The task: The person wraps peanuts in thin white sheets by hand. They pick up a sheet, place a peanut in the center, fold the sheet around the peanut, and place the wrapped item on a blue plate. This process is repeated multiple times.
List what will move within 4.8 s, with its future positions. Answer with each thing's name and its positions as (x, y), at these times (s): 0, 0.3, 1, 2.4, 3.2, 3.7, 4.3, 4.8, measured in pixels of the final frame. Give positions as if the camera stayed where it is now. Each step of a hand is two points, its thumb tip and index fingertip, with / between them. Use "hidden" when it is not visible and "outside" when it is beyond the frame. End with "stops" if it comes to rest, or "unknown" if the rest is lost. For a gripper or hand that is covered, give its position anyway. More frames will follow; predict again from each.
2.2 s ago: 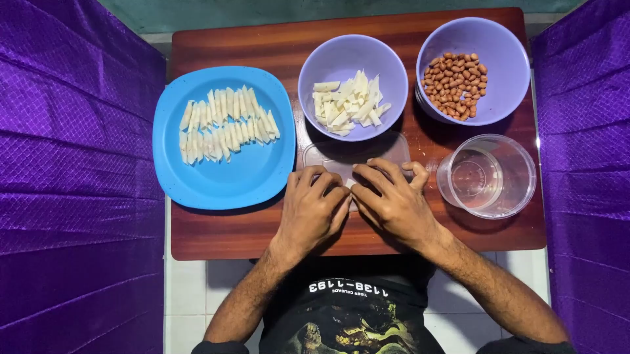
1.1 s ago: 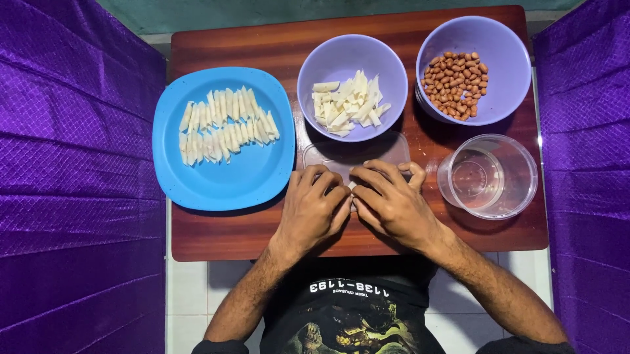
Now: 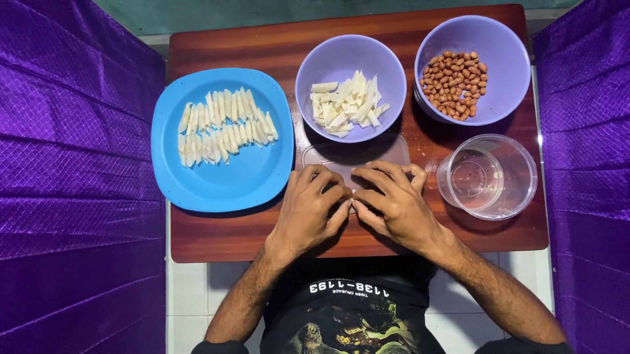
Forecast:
small rolled white wrap: (351, 199) (352, 197) (351, 193) (366, 202) (356, 204) (352, 198) (355, 201) (357, 206)
left hand: (347, 200)/(346, 197) (350, 200)/(346, 197) (349, 204)/(349, 201) (369, 213)/(363, 182) (358, 206)/(351, 185) (358, 202)/(352, 186) (362, 199)/(355, 188) (362, 211)/(359, 191)
right hand: (355, 198)/(357, 197) (355, 196)/(358, 194) (359, 192)/(359, 191) (375, 206)/(377, 209) (363, 211)/(365, 204) (366, 201)/(365, 190) (367, 204)/(371, 182) (364, 205)/(369, 184)

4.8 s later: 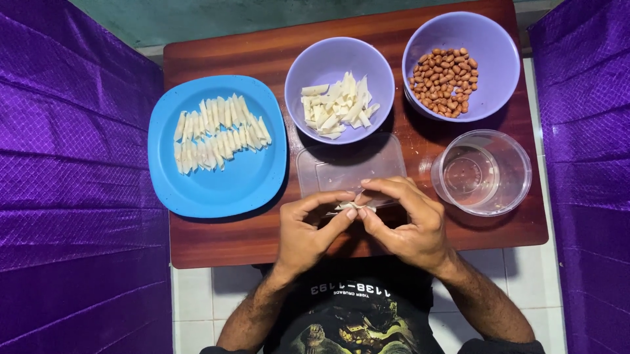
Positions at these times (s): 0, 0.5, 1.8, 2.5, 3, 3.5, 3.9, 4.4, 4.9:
small rolled white wrap: (351, 206) (356, 211) (364, 211) (371, 224) (370, 224) (371, 224) (366, 213) (366, 218) (359, 214)
left hand: (358, 211)/(353, 192) (358, 214)/(351, 194) (364, 211)/(354, 175) (370, 225)/(357, 186) (370, 226)/(357, 189) (369, 226)/(357, 189) (366, 220)/(347, 187) stops
right hand: (358, 206)/(362, 185) (357, 213)/(360, 186) (420, 208)/(462, 168) (390, 236)/(399, 233) (396, 246)/(401, 235) (403, 223)/(402, 201) (374, 227)/(372, 209) (361, 235)/(368, 210) (367, 224)/(365, 219)

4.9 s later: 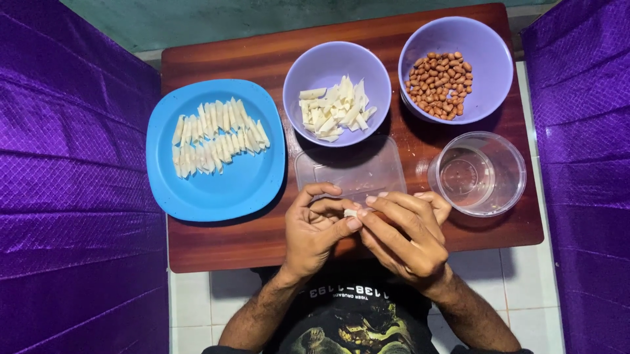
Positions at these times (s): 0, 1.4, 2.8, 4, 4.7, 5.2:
small rolled white wrap: (353, 213) (347, 216) (241, 140) (257, 130) (257, 130) hidden
bunch of thin white sheets: (336, 107) (336, 107) (336, 107) (336, 107) (322, 117) (341, 71)
left hand: (360, 222)/(339, 191) (353, 227)/(339, 193) (213, 176)/(203, 153) (253, 179)/(233, 145) (269, 175)/(257, 133) (300, 107)/(292, 78)
right hand: (359, 223)/(358, 218) (353, 223)/(359, 217) (250, 124)/(238, 115) (252, 140)/(251, 146) (338, 139)/(325, 115) (342, 81)/(336, 74)

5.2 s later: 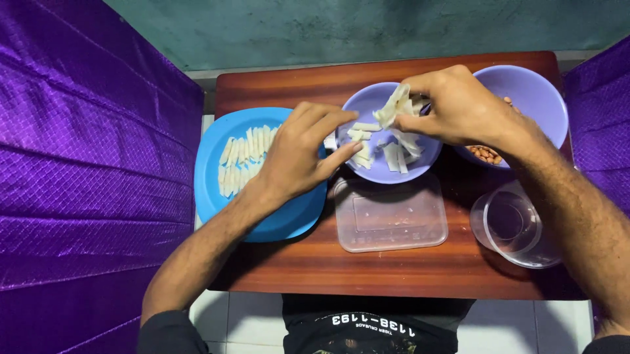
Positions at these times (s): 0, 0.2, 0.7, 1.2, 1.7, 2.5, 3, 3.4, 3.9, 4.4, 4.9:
bunch of thin white sheets: (396, 110) (400, 107) (400, 113) (404, 125) (403, 130) (399, 132) (397, 134) (396, 139) (391, 150) stops
left hand: (360, 145)/(355, 116) (395, 135)/(382, 87) (375, 119)/(384, 106) (405, 149)/(406, 112) (378, 128)/(385, 114) (387, 138)/(387, 132) (394, 151)/(382, 134) (393, 143)/(391, 123) (387, 135)/(390, 126) (387, 138)/(394, 132) (398, 152)/(393, 141)
right hand: (397, 120)/(390, 112) (396, 115)/(395, 105) (405, 127)/(398, 116) (414, 139)/(394, 99) (412, 144)/(399, 117) (408, 144)/(391, 112) (412, 134)/(395, 108) (402, 138)/(388, 105) (397, 129)/(386, 102) (405, 128)/(396, 103) (407, 128)/(401, 108)

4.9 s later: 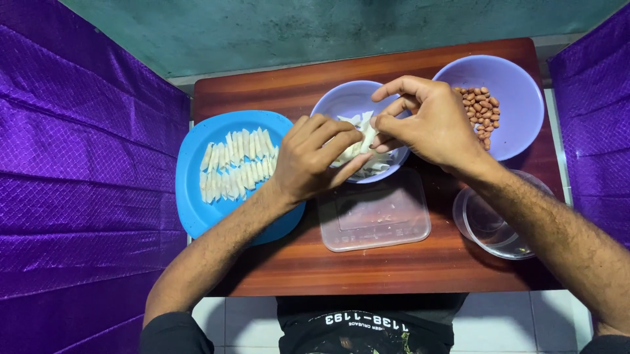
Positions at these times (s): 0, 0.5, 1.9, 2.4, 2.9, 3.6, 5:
left hand: (367, 149)/(361, 138) (359, 140)/(359, 135) (338, 150)/(339, 142) (356, 168)/(358, 157) (340, 134)/(343, 135) (339, 153)/(344, 136) (362, 147)/(362, 119)
right hand: (377, 124)/(370, 103) (375, 130)/(369, 107) (363, 141)/(369, 139) (367, 125)/(365, 122) (374, 141)/(372, 133) (372, 131)/(379, 137) (389, 129)/(389, 117)

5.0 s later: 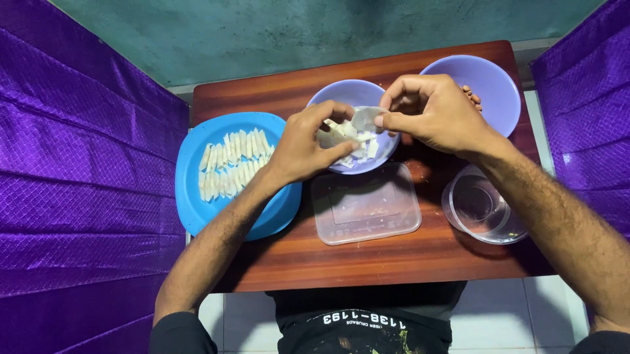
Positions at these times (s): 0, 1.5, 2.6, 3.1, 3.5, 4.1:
thin round white sheet: (367, 119) (363, 213) (365, 231) (365, 228) (361, 225) (358, 228)
left hand: (353, 142)/(352, 114) (373, 224)/(364, 216) (368, 245)/(362, 257) (365, 246)/(365, 243) (366, 240)/(365, 241) (351, 239)/(351, 236)
right hand: (378, 123)/(377, 112) (362, 198)/(359, 196) (363, 214)/(360, 212) (365, 207)/(358, 208) (375, 201)/(359, 194) (368, 223)/(357, 209)

